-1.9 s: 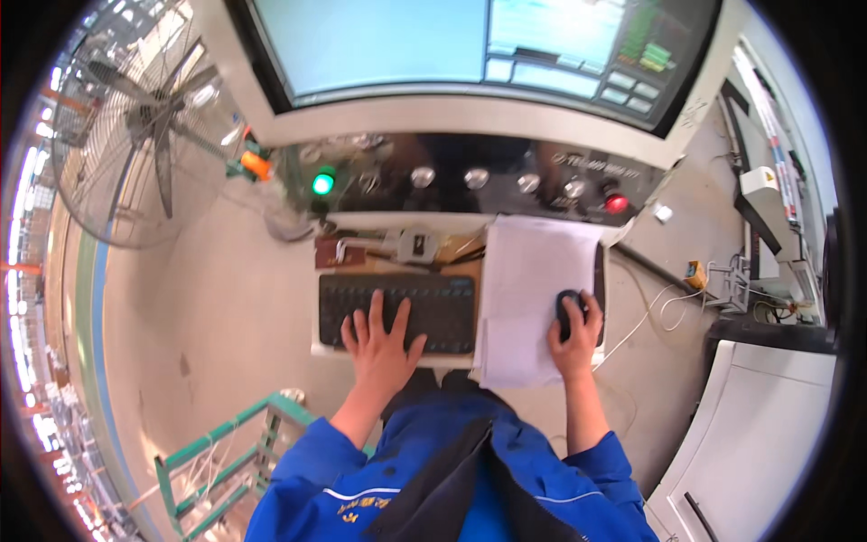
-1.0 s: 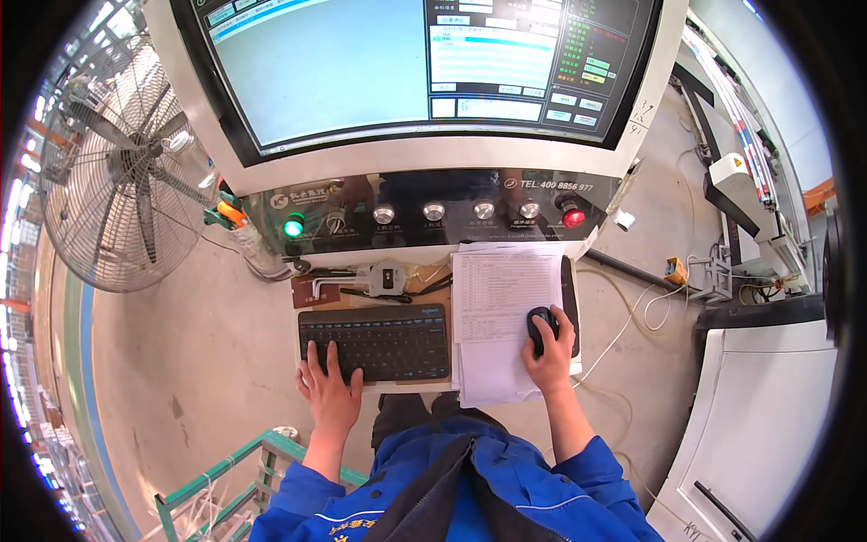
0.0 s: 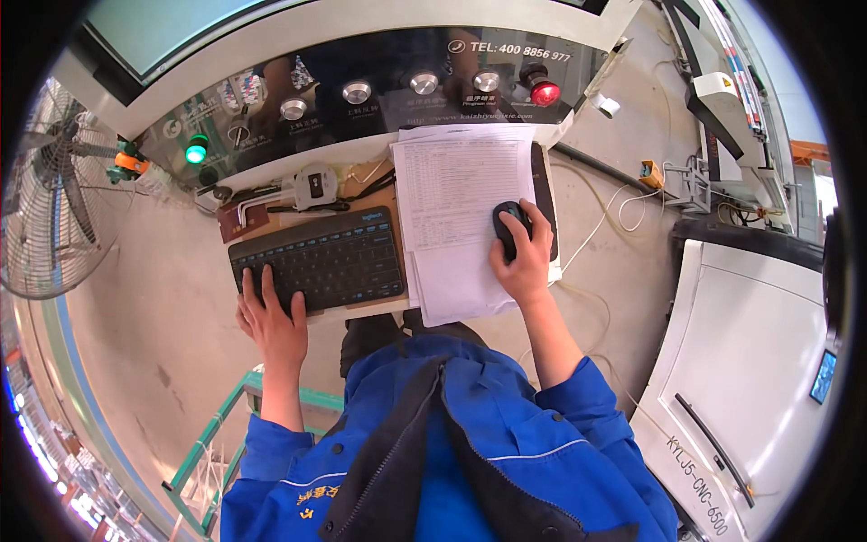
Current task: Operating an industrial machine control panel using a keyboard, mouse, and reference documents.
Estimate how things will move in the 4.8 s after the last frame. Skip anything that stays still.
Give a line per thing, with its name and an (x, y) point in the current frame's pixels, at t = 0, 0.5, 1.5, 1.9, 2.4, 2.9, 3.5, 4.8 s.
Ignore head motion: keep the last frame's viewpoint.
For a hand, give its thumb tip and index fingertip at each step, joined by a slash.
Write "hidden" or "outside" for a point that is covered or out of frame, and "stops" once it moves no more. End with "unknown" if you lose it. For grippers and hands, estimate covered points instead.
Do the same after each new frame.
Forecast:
left hand: (296, 296)/(266, 268) (301, 298)/(266, 269) (302, 291)/(266, 265) (317, 291)/(277, 263) (360, 291)/(331, 253) (351, 294)/(315, 258) (294, 292)/(257, 266) (253, 307)/(233, 289)

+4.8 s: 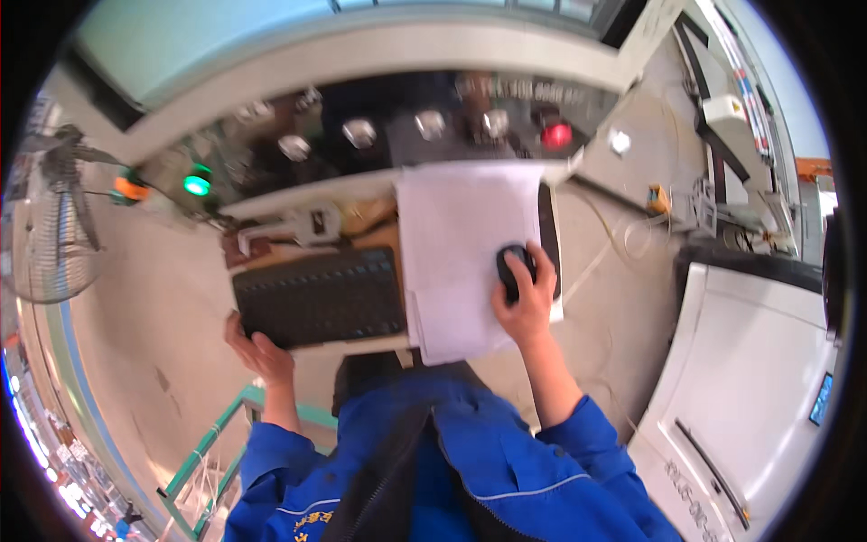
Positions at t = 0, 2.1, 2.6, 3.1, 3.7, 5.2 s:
left hand: (255, 333)/(235, 313) (330, 324)/(299, 296) (321, 316)/(290, 287) unknown
right hand: (504, 286)/(508, 257) (514, 268)/(519, 241) (502, 277)/(508, 249) stops

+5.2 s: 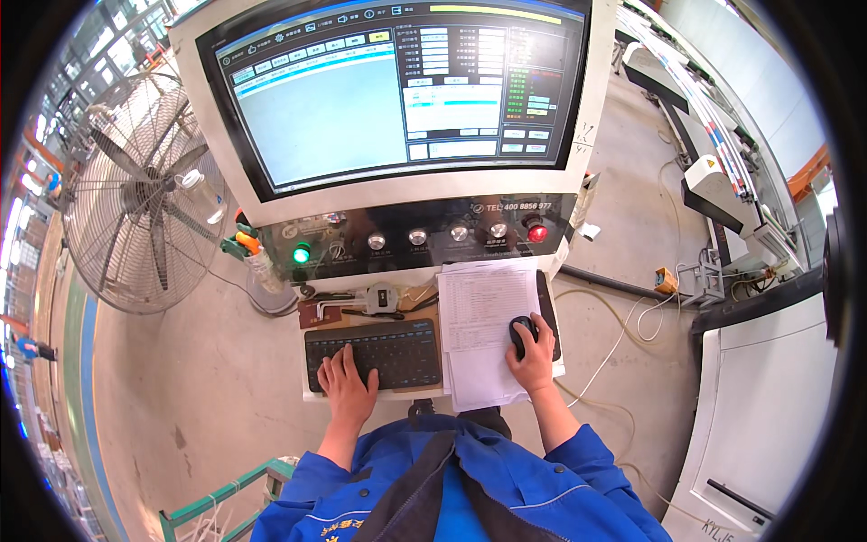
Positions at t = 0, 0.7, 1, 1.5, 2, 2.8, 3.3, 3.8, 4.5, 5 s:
left hand: (373, 375)/(348, 349) (372, 375)/(349, 352) (371, 375)/(348, 350) (369, 373)/(346, 351) (370, 373)/(347, 350) (369, 373)/(346, 349) (370, 375)/(347, 351) (368, 374)/(344, 349) (359, 375)/(334, 352) (350, 372)/(328, 350)

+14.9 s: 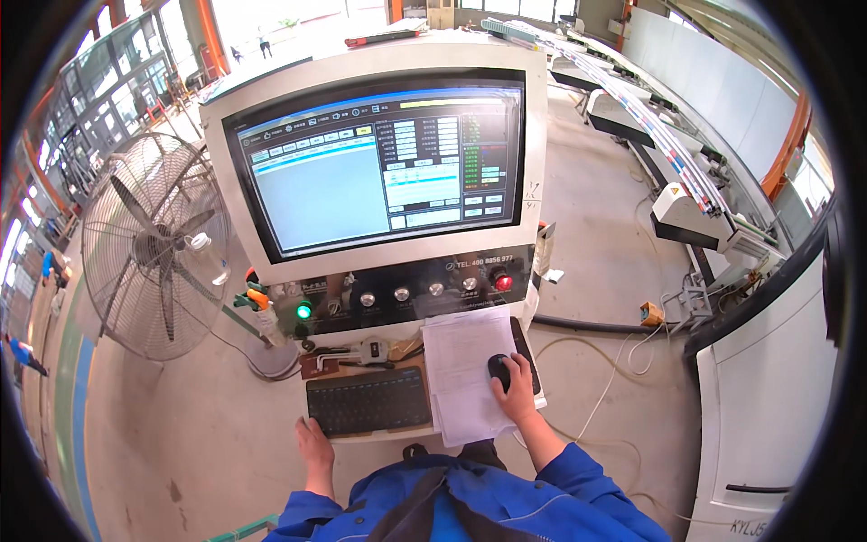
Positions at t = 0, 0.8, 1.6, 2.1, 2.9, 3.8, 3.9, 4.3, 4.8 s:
right hand: (495, 382)/(505, 360) (477, 394)/(491, 360) (482, 391)/(491, 360) (479, 388)/(495, 356) (497, 296)/(505, 287) (493, 289)/(500, 283) (493, 289)/(499, 283) (495, 286)/(507, 276) (499, 275)/(504, 283)

